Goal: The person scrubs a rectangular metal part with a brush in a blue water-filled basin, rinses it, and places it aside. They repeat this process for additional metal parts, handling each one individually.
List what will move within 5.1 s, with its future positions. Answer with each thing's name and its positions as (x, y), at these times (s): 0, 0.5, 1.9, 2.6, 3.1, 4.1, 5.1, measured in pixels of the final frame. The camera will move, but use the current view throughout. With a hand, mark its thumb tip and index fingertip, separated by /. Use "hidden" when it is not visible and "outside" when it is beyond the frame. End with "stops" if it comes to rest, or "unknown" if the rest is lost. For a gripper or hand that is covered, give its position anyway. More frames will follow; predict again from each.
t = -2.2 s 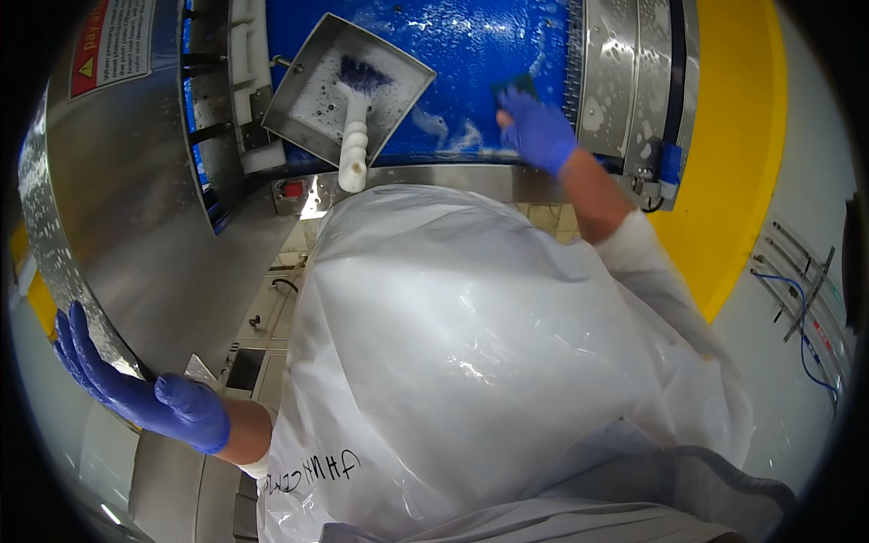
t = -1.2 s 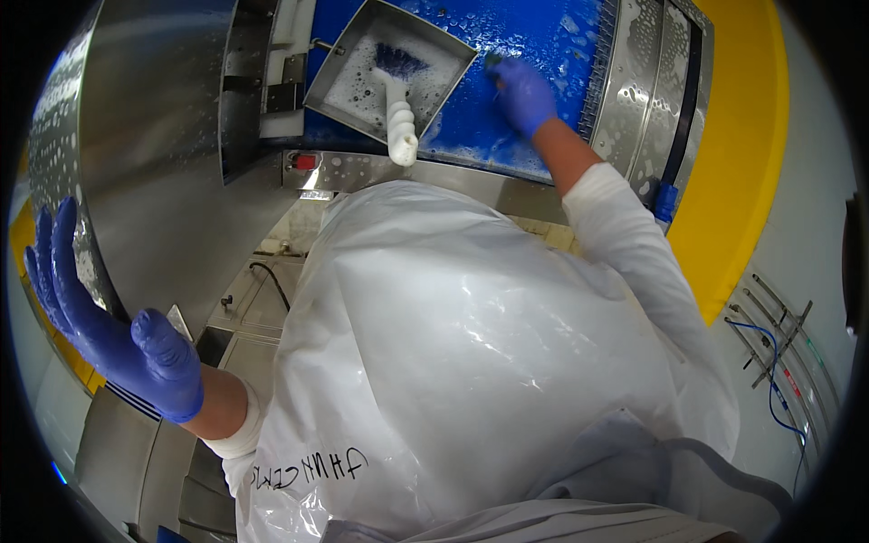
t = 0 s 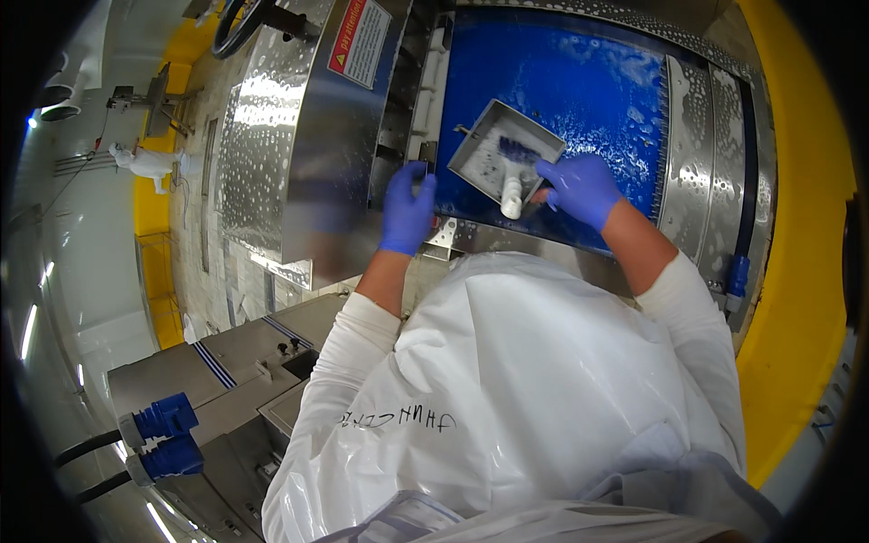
square metal container: (506, 156) (632, 140) (633, 133) stops
white-handled scrub brush: (513, 176) (624, 156) (623, 140) stops
long white plate with metal brackets: (428, 109) (432, 94) (453, 104) (457, 108) (447, 108) (502, 154) (494, 225)
left hand: (433, 180)/(422, 167) (438, 167)/(433, 166) (473, 168)/(472, 169) (485, 168)/(483, 168) (462, 173)/(463, 175) (496, 232)/(492, 233) (499, 295)/(485, 300)
right hand: (540, 196)/(548, 176) (626, 190)/(646, 188) (453, 95)/(461, 107) (458, 90)/(461, 104) (445, 93)/(449, 105) (531, 157)/(528, 162) (617, 107)/(618, 99)

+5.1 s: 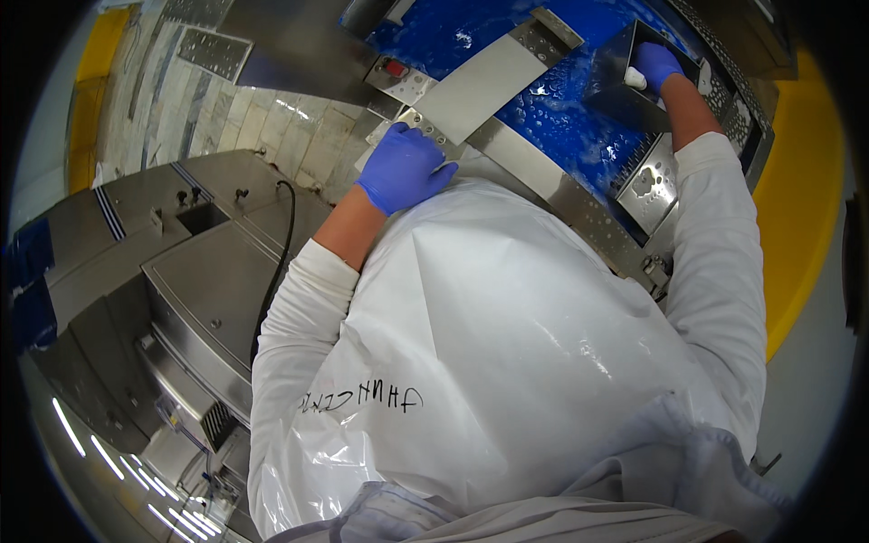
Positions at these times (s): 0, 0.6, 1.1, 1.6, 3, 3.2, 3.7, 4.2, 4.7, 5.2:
green scouring pad: hidden (528, 48) (442, 106) (477, 80) (483, 83) (473, 106) (514, 56) (481, 99) (691, 66) (693, 59)
long white plate with metal brackets: (471, 91) (471, 90) (467, 83) (463, 111) (474, 106) (470, 103) (478, 108) (477, 107) (490, 97) (490, 92)
left hand: (446, 170)/(427, 171) (447, 172)/(430, 177) (448, 173)/(432, 181) (365, 151)/(351, 140) (408, 166)/(413, 158) (407, 161)/(413, 154) (407, 163)/(412, 150) (397, 160)/(405, 153) (421, 144)/(431, 141) (431, 139)/(436, 139)
right hand: (634, 62)/(637, 59) (567, 77)/(534, 43) (459, 130)/(437, 112) (499, 106)/(468, 83) (490, 92)/(485, 84) (479, 107)/(474, 97) (507, 71)/(498, 61) (488, 112)/(482, 100) (687, 69)/(679, 51) (689, 65)/(685, 52)

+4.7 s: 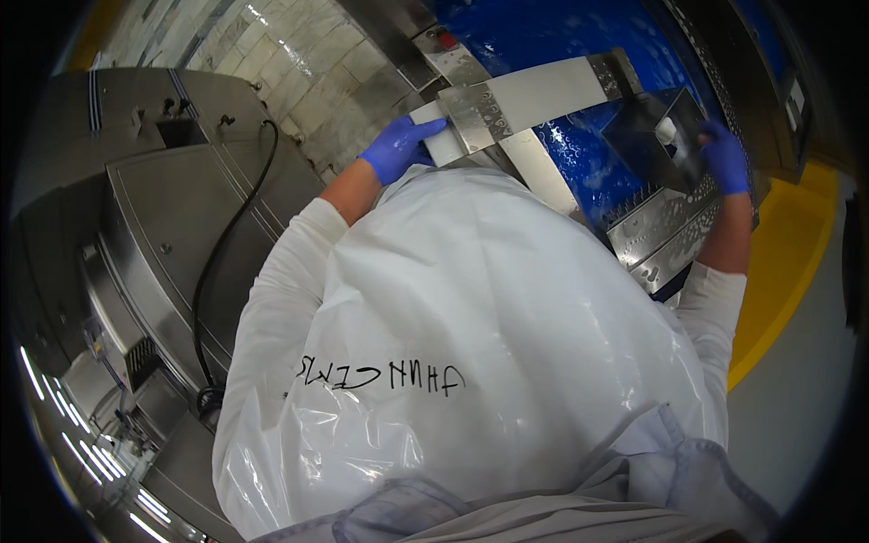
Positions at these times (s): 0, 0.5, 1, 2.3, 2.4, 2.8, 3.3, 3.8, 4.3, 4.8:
green scouring pad: (705, 137) (710, 133) (468, 98) (470, 74) (471, 73) (478, 97) (467, 122) (457, 91) (466, 90) (472, 106)
long white plate with metal brackets: (523, 100) (525, 96) (523, 91) (539, 87) stops
left hand: (443, 121)/(448, 122) (454, 119)/(453, 122) (452, 110)/(455, 113) (479, 121)/(449, 64) (488, 126)/(453, 62) (482, 133)/(454, 77) (465, 138)/(447, 84) stops
right hand: (702, 139)/(700, 122) (708, 136)/(707, 125) (476, 108)/(472, 95) (477, 83)/(472, 72) (478, 82)/(473, 71) (488, 102)/(483, 89) (485, 122)/(475, 113) (469, 96)/(462, 92) (471, 96)/(468, 90) (473, 103)/(467, 92)

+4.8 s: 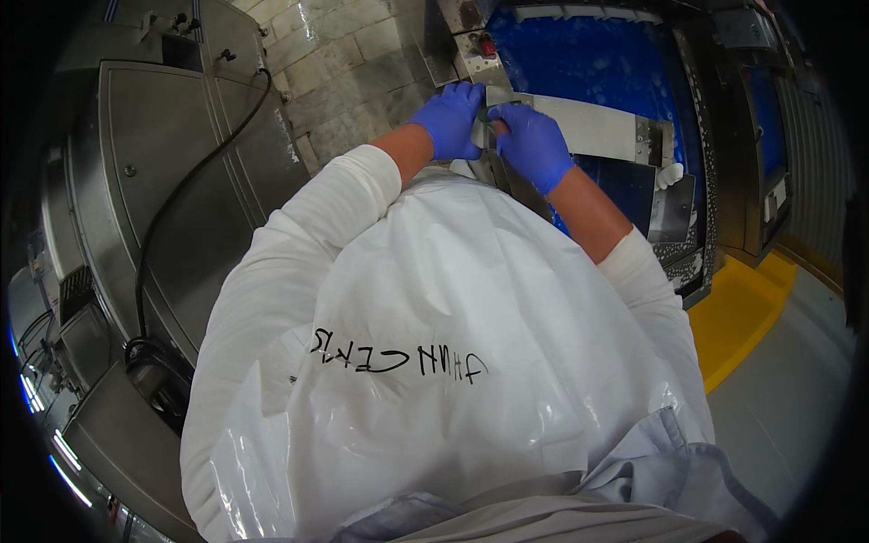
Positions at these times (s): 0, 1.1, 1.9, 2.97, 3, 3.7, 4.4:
green scouring pad: (494, 118) (491, 127) (495, 124) (519, 91) (518, 91) (699, 225) hidden
long white plate with metal brackets: (559, 125) (559, 125) (563, 125) (572, 128) (571, 127) (614, 126) (627, 130)
left hand: (476, 143)/(474, 92) (475, 145)/(476, 91) (477, 146)/(478, 92) (477, 144)/(476, 91) (477, 145)/(476, 91) (521, 114)/(538, 75) (545, 144)/(547, 123)
right hand: (497, 116)/(494, 104) (501, 136)/(496, 127) (505, 133)/(500, 123) (522, 106)/(517, 97) (519, 105)/(514, 98) (695, 225)/(701, 210) (638, 207)/(635, 203)

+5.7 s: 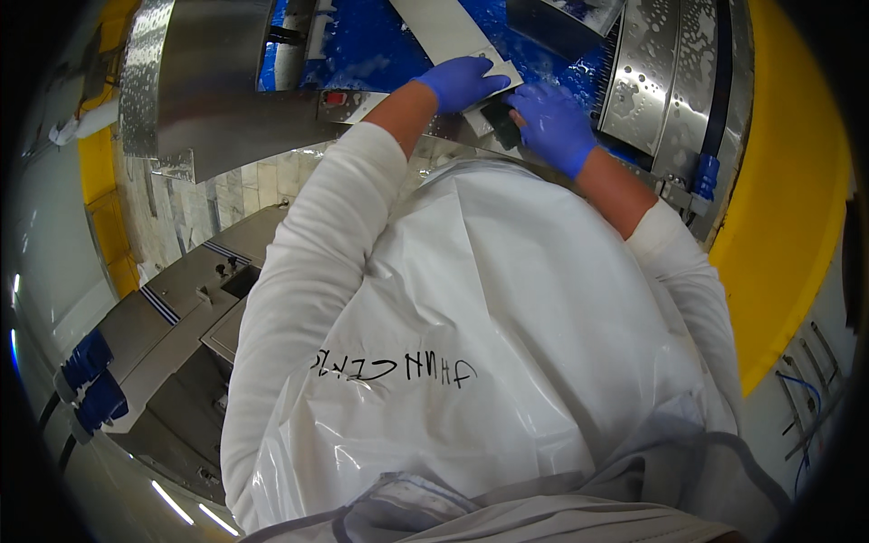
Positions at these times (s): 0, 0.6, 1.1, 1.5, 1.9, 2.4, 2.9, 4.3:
green scouring pad: (502, 121) (521, 107) (539, 87) (500, 96) (485, 108) (485, 102) (511, 92) (343, 103)
long white plate with metal brackets: (449, 38) (437, 28) (442, 29) (444, 25) (443, 27) (442, 24) (444, 25) (371, 98)
left hand: (508, 85)/(486, 72) (519, 81)/(499, 72) (511, 73)/(487, 62) (512, 74)/(487, 64) (514, 76)/(487, 64) (514, 72)/(486, 65) (513, 77)/(486, 62) (283, 144)/(337, 120)
right hand: (515, 118)/(508, 104) (523, 106)/(529, 93) (547, 103)/(549, 87) (507, 122)/(497, 110) (498, 132)/(491, 122) (499, 128)/(492, 114) (516, 111)/(510, 102) (381, 104)/(350, 98)

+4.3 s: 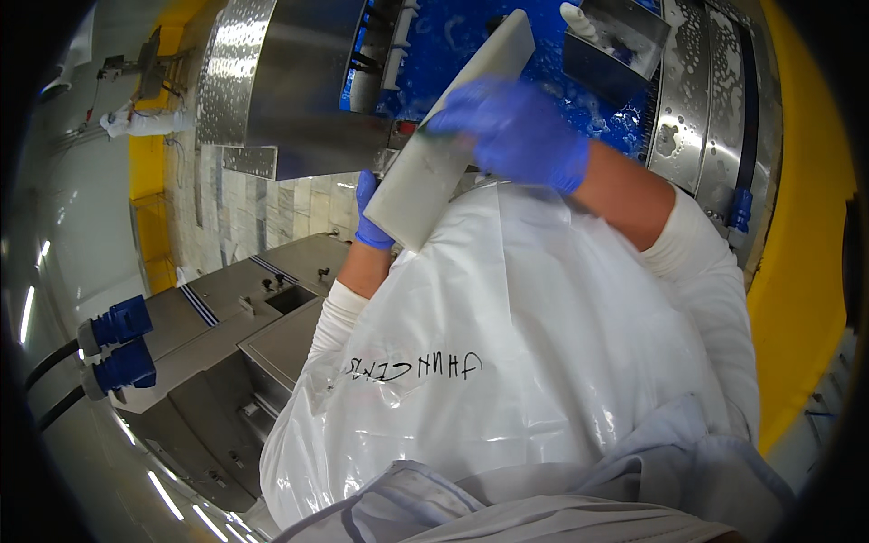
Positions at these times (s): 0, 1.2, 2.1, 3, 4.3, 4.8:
green scouring pad: (432, 128) (420, 136) (370, 200) hidden (435, 107) (415, 122)
long white plate with metal brackets: (449, 129) (456, 126) (446, 128) (444, 127) (434, 125) (428, 133)
left hand: (358, 165)/(412, 148) (383, 173)/(421, 161) (389, 170)/(423, 157) (370, 189)/(404, 175) (356, 194)/(391, 174) (406, 202)/(401, 185)
right hand: (465, 133)/(439, 123) (456, 132)/(430, 127) (409, 206)/(378, 207) (443, 138)/(424, 129) (450, 120)/(435, 110) (435, 133)/(414, 126)

